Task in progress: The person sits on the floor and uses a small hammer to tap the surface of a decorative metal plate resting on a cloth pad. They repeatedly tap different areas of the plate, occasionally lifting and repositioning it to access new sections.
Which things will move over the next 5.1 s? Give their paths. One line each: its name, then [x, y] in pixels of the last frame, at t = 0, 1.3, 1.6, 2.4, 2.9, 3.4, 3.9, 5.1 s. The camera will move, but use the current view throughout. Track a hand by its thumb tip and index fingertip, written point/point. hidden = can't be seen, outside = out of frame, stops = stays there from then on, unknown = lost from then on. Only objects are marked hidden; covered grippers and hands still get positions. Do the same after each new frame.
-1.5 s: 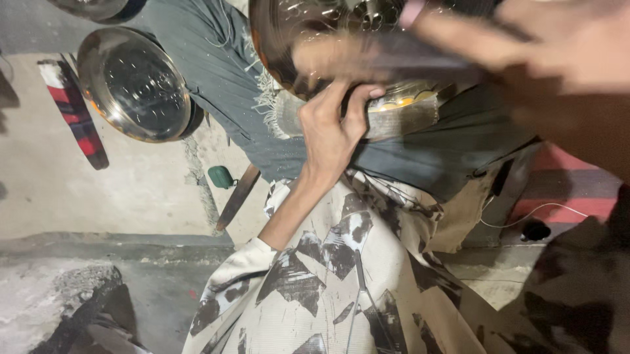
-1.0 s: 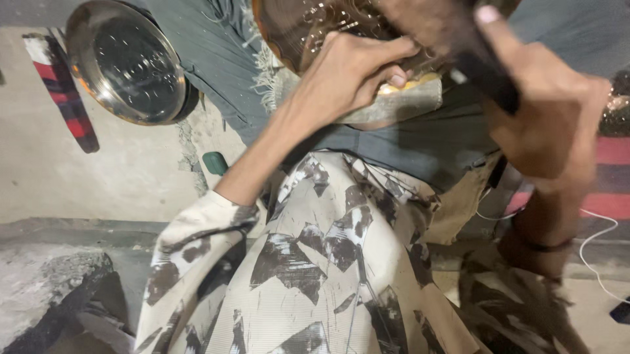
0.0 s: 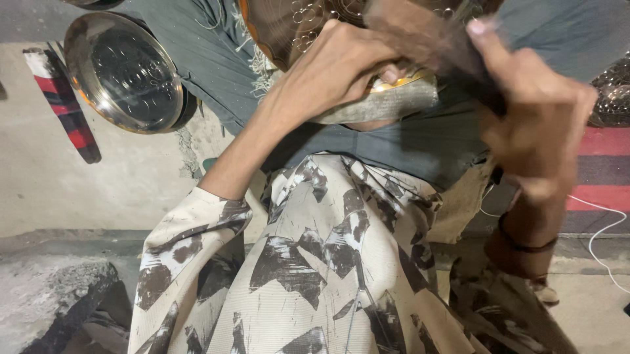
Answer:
wooden mallet stick with dark handle: [438, 49] [531, 27] [548, 51] [579, 76] [507, 20] [376, 28] [403, 31] [514, 62]
small metal punch: hidden [393, 42] [402, 53] [405, 50] [395, 40] [344, 58] hidden [402, 60]
left hand: [389, 65]/[411, 51] [377, 65]/[384, 37] [387, 68]/[399, 50] [372, 59]/[397, 42] [361, 66]/[384, 39] [354, 64]/[347, 48] [367, 62]/[363, 44] [375, 71]/[392, 54]
right hand: [492, 76]/[534, 33] [493, 65]/[485, 14] [480, 67]/outside [504, 75]/[581, 20] [490, 48]/outside [451, 53]/[419, 21] [468, 71]/[476, 42] [476, 109]/[568, 62]

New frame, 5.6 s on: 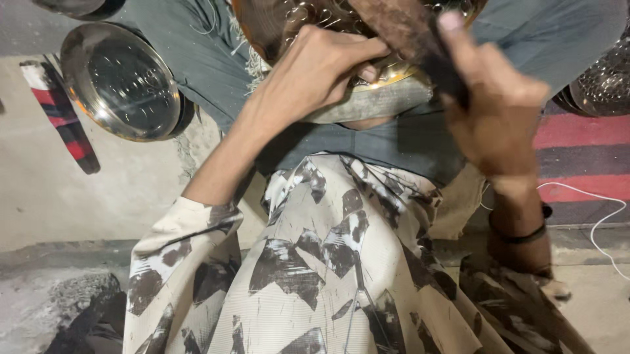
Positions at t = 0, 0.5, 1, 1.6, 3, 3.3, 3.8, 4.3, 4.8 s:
wooden mallet stick with dark handle: [413, 39] [376, 25] [366, 17] [503, 39] [412, 26] outside outside [506, 36] [504, 67]
small metal punch: [378, 53] [359, 52] [340, 51] [386, 48] [379, 48] [353, 31] [344, 34] [386, 52] [384, 74]
left hand: [353, 67]/[389, 43] [342, 61]/[342, 42] [345, 60]/[336, 39] [364, 68]/[383, 42] [351, 65]/[377, 42] [334, 57]/[343, 28] [331, 62]/[336, 29] [355, 63]/[383, 37] [359, 76]/[378, 66]
right hand: [450, 84]/[458, 30] [462, 62]/[419, 3] [455, 47]/outside [445, 89]/[460, 42] [439, 62]/outside [451, 39]/outside [442, 35]/outside [442, 95]/[456, 35] [422, 114]/[470, 80]

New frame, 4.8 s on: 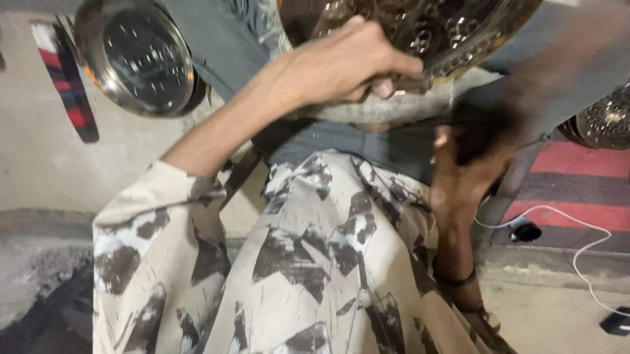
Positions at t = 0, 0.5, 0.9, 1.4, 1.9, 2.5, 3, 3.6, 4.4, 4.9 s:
wooden mallet stick with dark handle: [532, 88] [578, 81] [443, 46] [427, 34] [392, 19] [573, 36] [599, 31] [582, 58] [590, 39] [493, 63]
small metal punch: [411, 81] [415, 65] [410, 65] [378, 58] [345, 51] hidden hidden [442, 35] [456, 61] [451, 77]
left hand: [386, 79]/[406, 71] [382, 64]/[414, 52] [378, 71]/[410, 56] [355, 60]/[377, 39] [356, 61]/[343, 41] [273, 5]/outside outside [426, 62]/[439, 20] [430, 75]/[453, 54] [422, 79]/[456, 66]
right hand: [442, 124]/[495, 97] [495, 100]/[622, 74] [449, 94]/[489, 48] [473, 85]/[466, 7] [505, 61]/[435, 5] [500, 71]/[573, 27] [539, 28]/outside [516, 85]/[616, 49] [512, 87]/[543, 36] [487, 109]/[520, 62]

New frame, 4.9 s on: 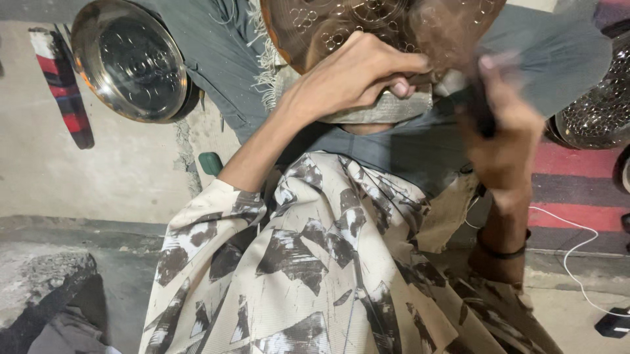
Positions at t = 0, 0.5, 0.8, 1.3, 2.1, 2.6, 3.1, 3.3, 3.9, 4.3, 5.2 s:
wooden mallet stick with dark handle: [463, 64] [594, 61] [545, 48] [511, 20] [538, 28] [559, 64] [583, 98] [457, 54] [458, 12] [387, 15] [523, 72]
small metal punch: [423, 77] [422, 59] [419, 62] [393, 45] [407, 46] [419, 68] [415, 54] [410, 57] [387, 47] [365, 50] [410, 60]
left hand: [398, 80]/[427, 67] [405, 68]/[419, 49] [397, 72]/[415, 53] [380, 64]/[391, 33] [389, 67]/[396, 40] [400, 80]/[414, 61] [397, 71]/[410, 47] [389, 66]/[414, 50] [371, 66]/[384, 35] [364, 64]/[361, 32] [389, 74]/[405, 52]
right hand: [461, 108]/[485, 62] [500, 65]/outside [482, 101]/[484, 36] [495, 54]/[491, 3] [495, 90]/[471, 13] [487, 87]/[586, 37] [532, 89]/[597, 71] [474, 95]/[521, 56] [475, 43]/outside [476, 51]/[422, 4] [482, 94]/[556, 37]

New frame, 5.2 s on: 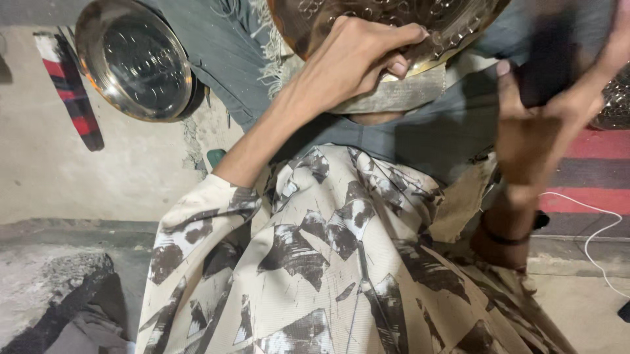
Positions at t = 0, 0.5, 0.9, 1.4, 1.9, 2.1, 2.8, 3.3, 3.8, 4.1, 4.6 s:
wooden mallet stick with dark handle: [549, 47] [513, 54] [577, 58] [486, 24] outside outside [546, 20] [584, 36] [504, 53] [455, 55] [519, 52]
small metal punch: [423, 41] [418, 41] [422, 45] [415, 35] [367, 28] [348, 36] [399, 29] [416, 27] [419, 44] [415, 57] [422, 51]
left hand: [401, 58]/[418, 33] [389, 52]/[420, 33] [391, 55]/[415, 36] [376, 56]/[401, 32] [364, 50]/[362, 27] [359, 48]/[352, 32] [390, 46]/[397, 11] [399, 47]/[409, 16] [390, 58]/[417, 40] [385, 64]/[420, 48] [385, 58]/[416, 44]
right hand: [503, 73]/[589, 5] [472, 97]/[545, 51] [511, 69]/[629, 14] [486, 53]/outside [487, 19]/outside [438, 5]/outside [483, 62]/outside [542, 45]/[591, 8] [482, 78]/[527, 31] [457, 97]/[515, 47] [488, 96]/[585, 48]

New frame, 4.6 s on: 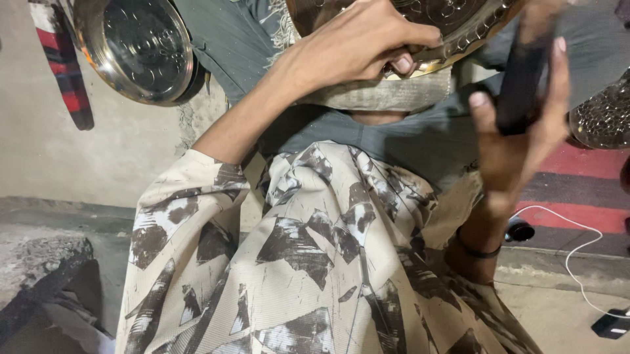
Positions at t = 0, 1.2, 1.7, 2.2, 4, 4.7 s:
wooden mallet stick with dark handle: [527, 61] [447, 19] [433, 10] [446, 9] [606, 21] [615, 44]
small metal punch: [431, 51] hidden hidden [364, 33] hidden [440, 20]
left hand: [393, 56]/[426, 43] [380, 50]/[418, 24] [379, 42]/[391, 13] [366, 42]/[366, 22] outside [421, 41]/[443, 7]
right hand: [492, 103]/[592, 61] [498, 66]/outside [505, 75]/[494, 11] [516, 26]/outside [554, 16]/outside [570, 51]/[616, 30]

